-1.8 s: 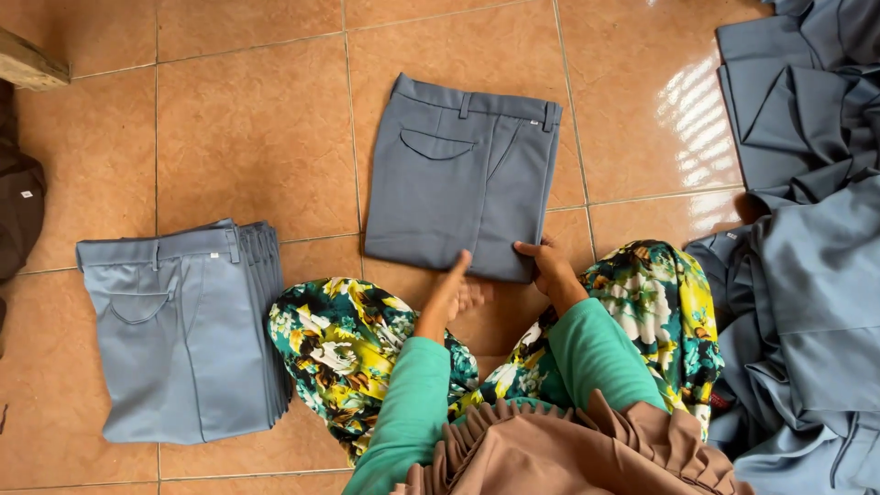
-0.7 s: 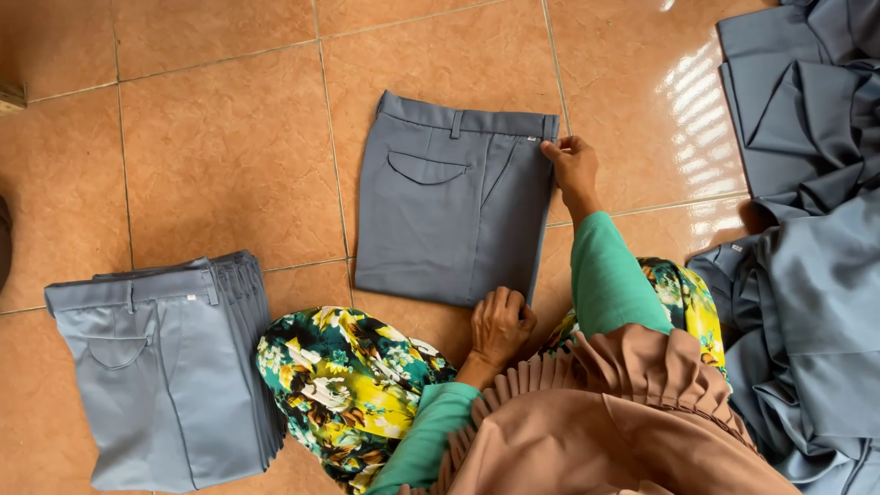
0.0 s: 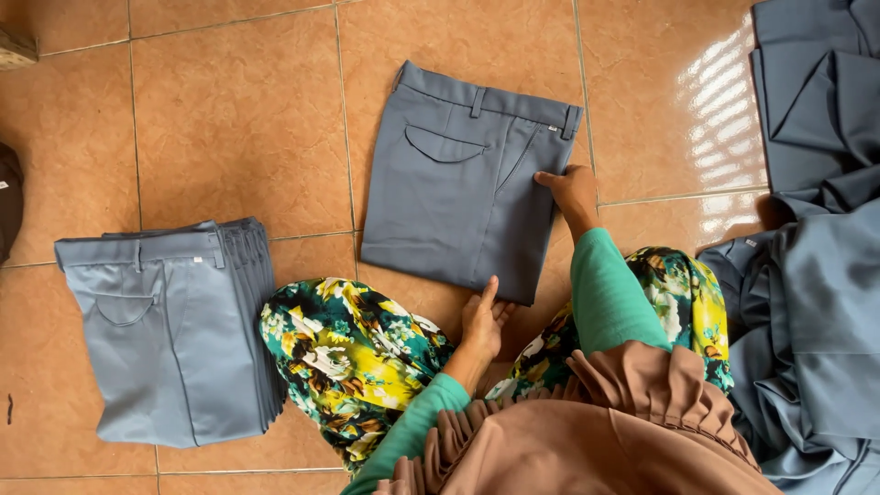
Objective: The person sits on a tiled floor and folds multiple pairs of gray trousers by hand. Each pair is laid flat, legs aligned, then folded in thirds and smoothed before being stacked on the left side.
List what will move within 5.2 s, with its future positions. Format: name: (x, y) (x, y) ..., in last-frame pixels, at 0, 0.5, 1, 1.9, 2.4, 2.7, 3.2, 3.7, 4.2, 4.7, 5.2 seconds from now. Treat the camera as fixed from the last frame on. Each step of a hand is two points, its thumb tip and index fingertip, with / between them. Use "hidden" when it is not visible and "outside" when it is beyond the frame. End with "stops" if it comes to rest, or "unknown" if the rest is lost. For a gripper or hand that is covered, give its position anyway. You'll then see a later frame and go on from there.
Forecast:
gray trousers: (469, 186) (460, 211) (353, 190) (167, 339) (148, 340) stops
left hand: (503, 272)/(497, 286) (459, 298)/(450, 295) (267, 306)/(269, 283) (183, 449)/(156, 462) (164, 435)/(117, 448) (172, 331)/(121, 331) (204, 295)/(153, 292) (331, 253)/(304, 230) (407, 236)/(386, 208) (589, 231)/(585, 196) (795, 351)/(830, 323)
right hand: (537, 178)/(554, 179) (533, 168)/(556, 166) (398, 83)/(414, 61) (191, 255)/(190, 220) (179, 276)/(150, 248) (180, 307)/(144, 283) (206, 282)/(172, 256) (337, 241)/(334, 206) (410, 224)/(418, 191) (600, 222)/(627, 196) outside

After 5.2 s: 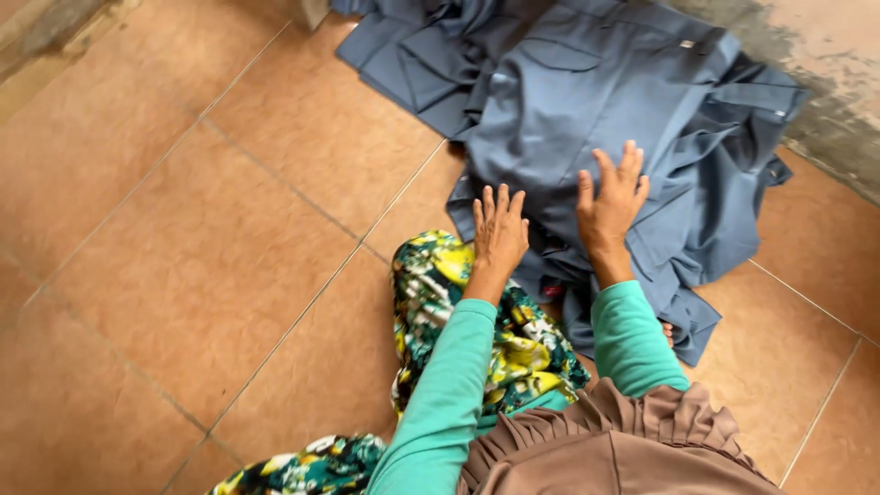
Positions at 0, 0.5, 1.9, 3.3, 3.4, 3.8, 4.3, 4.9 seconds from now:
gray trousers: (598, 131) (595, 110) (484, 184) (298, 270) (286, 276) (271, 285) (251, 317) (230, 328)
left hand: (524, 224)/(519, 193) (552, 184)/(550, 170) (306, 236)/(308, 244) (97, 481)/(143, 482) outside/(145, 493) (183, 378)/(236, 383) (129, 469)/(158, 440) (189, 385)/(221, 366)
right hand: (580, 174)/(593, 152) (650, 80)/(656, 63) (402, 140)/(415, 136) (282, 351)/(252, 346) (266, 360)/(243, 354) (280, 353)/(268, 345) (332, 323)/(319, 320) (340, 312)/(326, 303)

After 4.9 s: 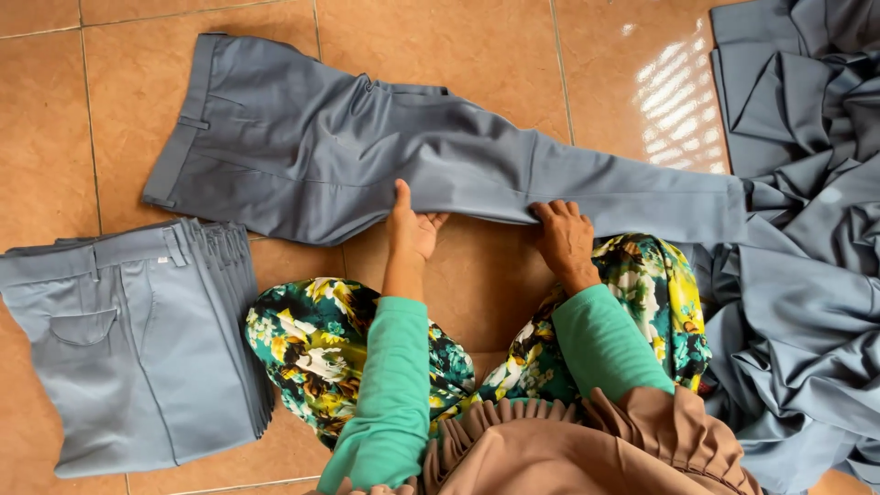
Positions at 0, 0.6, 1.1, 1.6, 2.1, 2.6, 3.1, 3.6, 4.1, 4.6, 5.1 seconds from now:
gray trousers: (440, 158) (392, 92) (387, 133) (391, 138) (390, 139) (393, 142) (507, 153) (440, 139) (429, 141) stops
left hand: (396, 176)/(416, 182) (261, 55)/(288, 53) (274, 194)/(265, 204) (403, 209)/(404, 202) (400, 209)/(398, 206) (408, 215)/(404, 214) (562, 246)/(573, 215) (445, 157)/(466, 161) (448, 178)/(433, 150) (477, 161)/(470, 132) (474, 165)/(468, 137)
right hand: (536, 227)/(535, 210) (657, 106)/(629, 72) (622, 187)/(604, 182) (584, 178)/(610, 160) (594, 190)/(609, 180) (588, 176)/(606, 170) (820, 109)/(824, 78) (507, 156)/(527, 103) (524, 154)/(526, 133) (641, 119)/(668, 109) (595, 139)/(611, 117)

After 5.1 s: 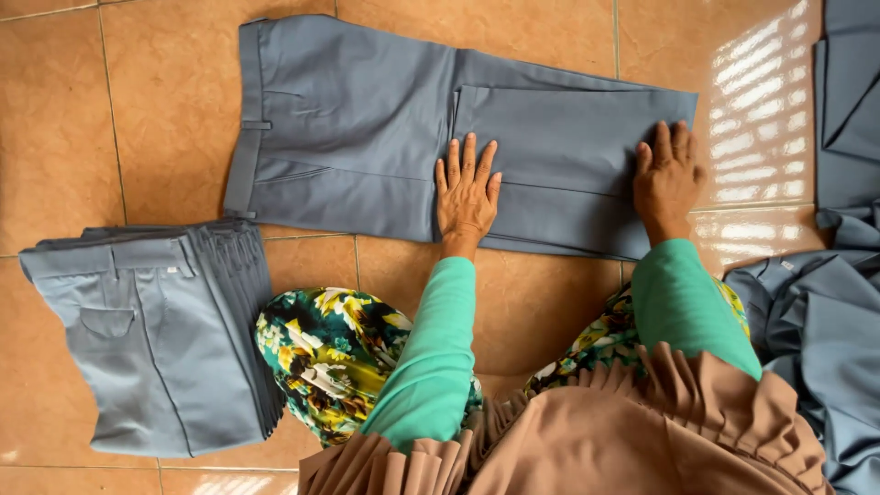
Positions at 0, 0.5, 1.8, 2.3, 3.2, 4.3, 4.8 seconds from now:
gray trousers: (454, 144) (445, 169) (501, 180) (498, 184) (482, 186) (480, 191) (486, 200)
left hand: (499, 175)/(493, 143) (473, 243)/(455, 209) (429, 240)/(421, 226) (411, 248)/(380, 220) (429, 232)/(409, 205) (425, 231)/(409, 203) (432, 245)/(386, 234)
right hand: (643, 151)/(666, 125) (652, 211)/(663, 202) (556, 227)/(551, 186) (548, 243)/(543, 203) (482, 216)/(491, 180) (562, 190)/(578, 153) (522, 319)/(528, 241)

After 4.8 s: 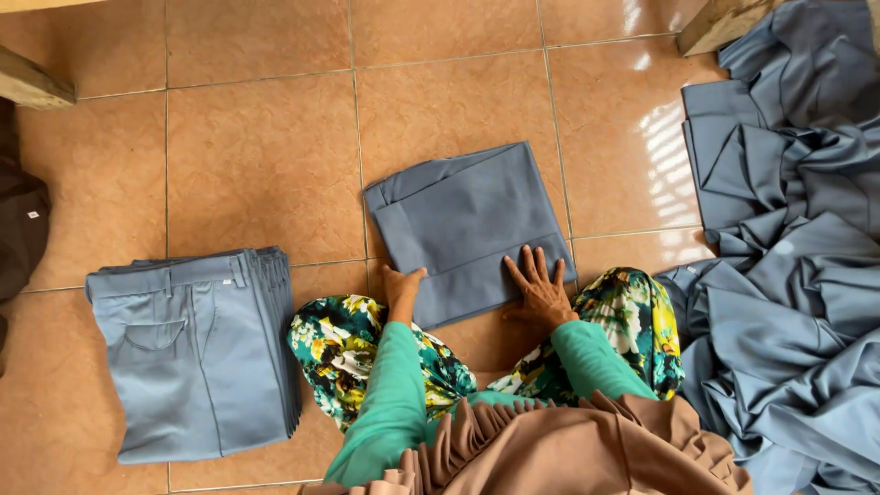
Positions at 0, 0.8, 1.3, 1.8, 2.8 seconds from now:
gray trousers: (470, 231) (444, 238) (461, 229) (460, 235) (143, 296)
left hand: (427, 270)/(388, 263) (482, 226)/(451, 198) (478, 308)/(485, 327) (470, 299)/(459, 299) (169, 427)/(159, 391)
right hand: (503, 320)/(504, 258) (496, 287)/(499, 275) (516, 281)/(519, 273) (510, 246)/(515, 240) (193, 203)/(170, 154)

